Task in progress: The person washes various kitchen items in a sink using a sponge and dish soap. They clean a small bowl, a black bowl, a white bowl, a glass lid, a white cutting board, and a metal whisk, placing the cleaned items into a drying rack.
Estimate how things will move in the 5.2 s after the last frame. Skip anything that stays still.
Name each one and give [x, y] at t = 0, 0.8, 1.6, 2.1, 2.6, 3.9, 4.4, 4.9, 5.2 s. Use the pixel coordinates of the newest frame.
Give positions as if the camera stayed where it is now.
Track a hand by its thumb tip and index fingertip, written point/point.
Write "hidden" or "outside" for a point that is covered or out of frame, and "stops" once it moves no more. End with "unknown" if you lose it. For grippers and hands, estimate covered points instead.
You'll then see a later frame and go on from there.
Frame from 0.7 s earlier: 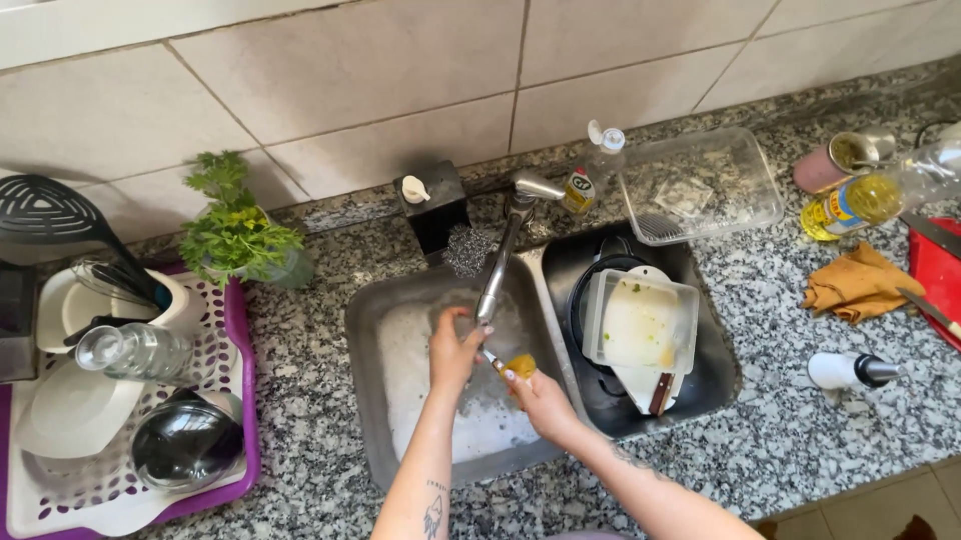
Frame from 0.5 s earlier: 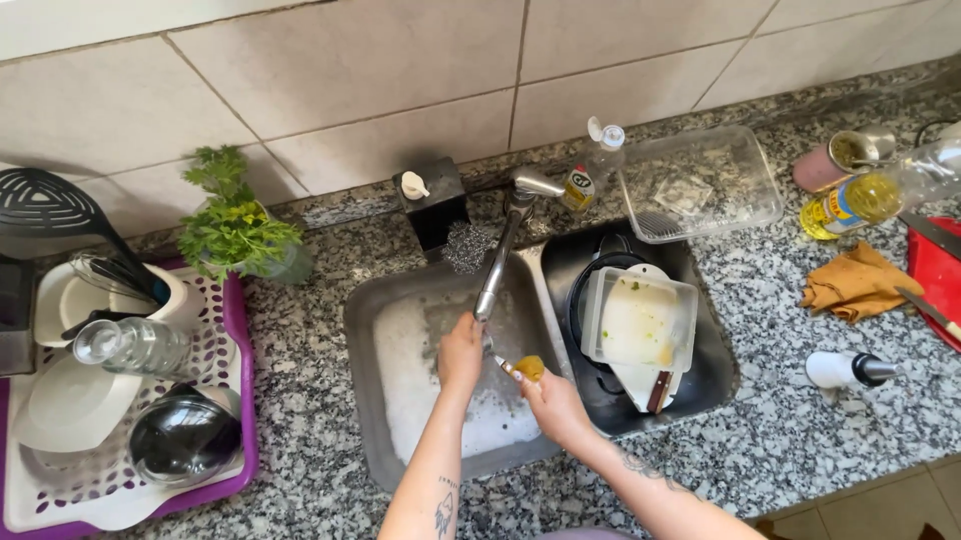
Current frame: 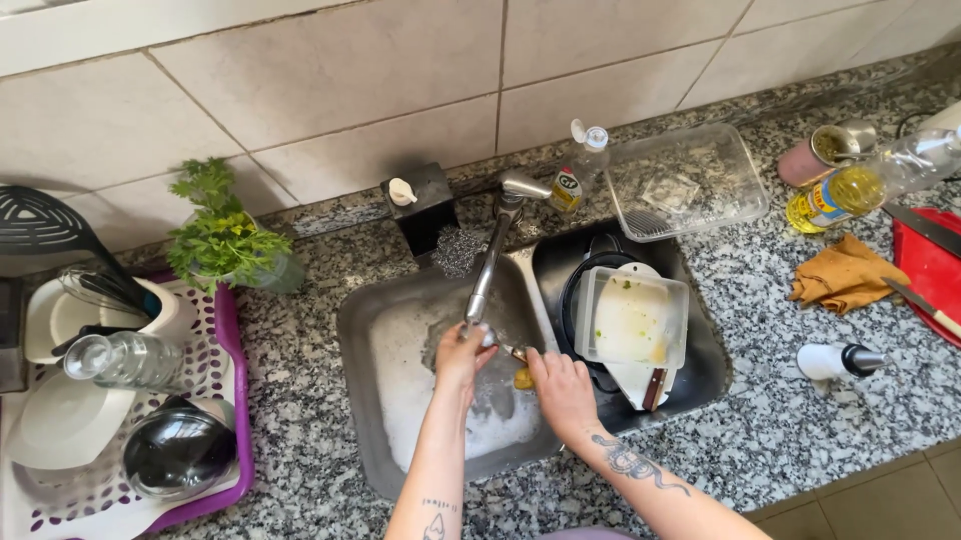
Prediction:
yellow sponge: [524, 378] [453, 327] [484, 354] [505, 372] [514, 364] [551, 393] [500, 364] [489, 357] [510, 364]
small metal utensil: [503, 347] [339, 358] [33, 294] hidden hidden hidden hidden hidden hidden
clear dish soap bottle: [577, 171] [577, 171] [577, 171] [577, 171] [576, 177] [697, 363] [622, 259] [570, 174] [558, 176]
left hand: [484, 331]/[474, 324] [319, 343]/[315, 334] [4, 302]/outside [487, 384]/[479, 362] [500, 357]/[504, 348] [530, 392]/[533, 372] [489, 355]/[491, 339] [475, 336]/[486, 340] [510, 358]/[505, 353]
right hand: [548, 378]/[533, 352] [435, 336]/[457, 321] [471, 320]/[489, 348] [507, 363]/[500, 353] [557, 187]/[589, 165] [660, 390]/[656, 397] [629, 286]/[630, 251] [557, 201]/[584, 163] [576, 337]/[592, 318]

